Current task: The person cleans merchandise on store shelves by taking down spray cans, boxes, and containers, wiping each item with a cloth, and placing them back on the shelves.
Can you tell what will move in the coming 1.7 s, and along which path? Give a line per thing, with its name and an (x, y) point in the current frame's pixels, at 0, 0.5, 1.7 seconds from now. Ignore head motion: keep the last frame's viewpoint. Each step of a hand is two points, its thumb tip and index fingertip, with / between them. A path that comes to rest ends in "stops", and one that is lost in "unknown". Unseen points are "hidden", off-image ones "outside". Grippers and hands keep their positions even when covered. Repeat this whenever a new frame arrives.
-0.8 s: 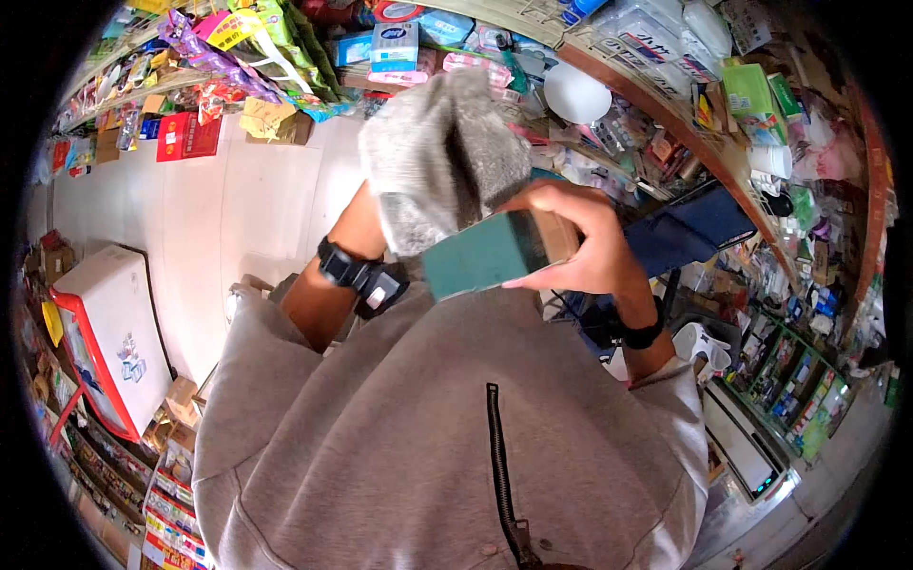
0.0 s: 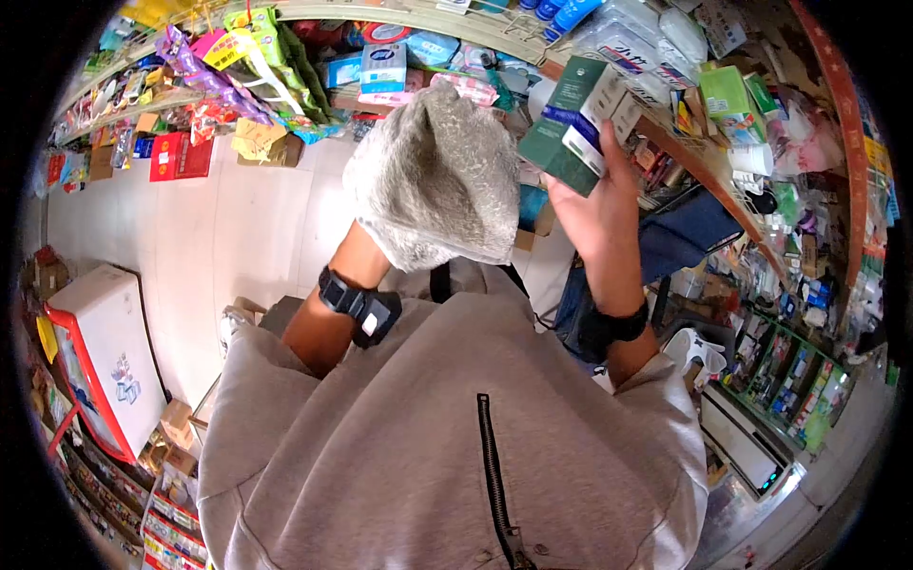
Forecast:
green and white box: (578, 124) (529, 139) outside
gray cleaning cloth: (435, 174) (432, 157) (338, 205)
left hand: (458, 154)/(445, 117) (505, 130)/(492, 93) (294, 174)/(302, 149)
right hand: (617, 128)/(581, 110) (524, 153)/(531, 121) outside

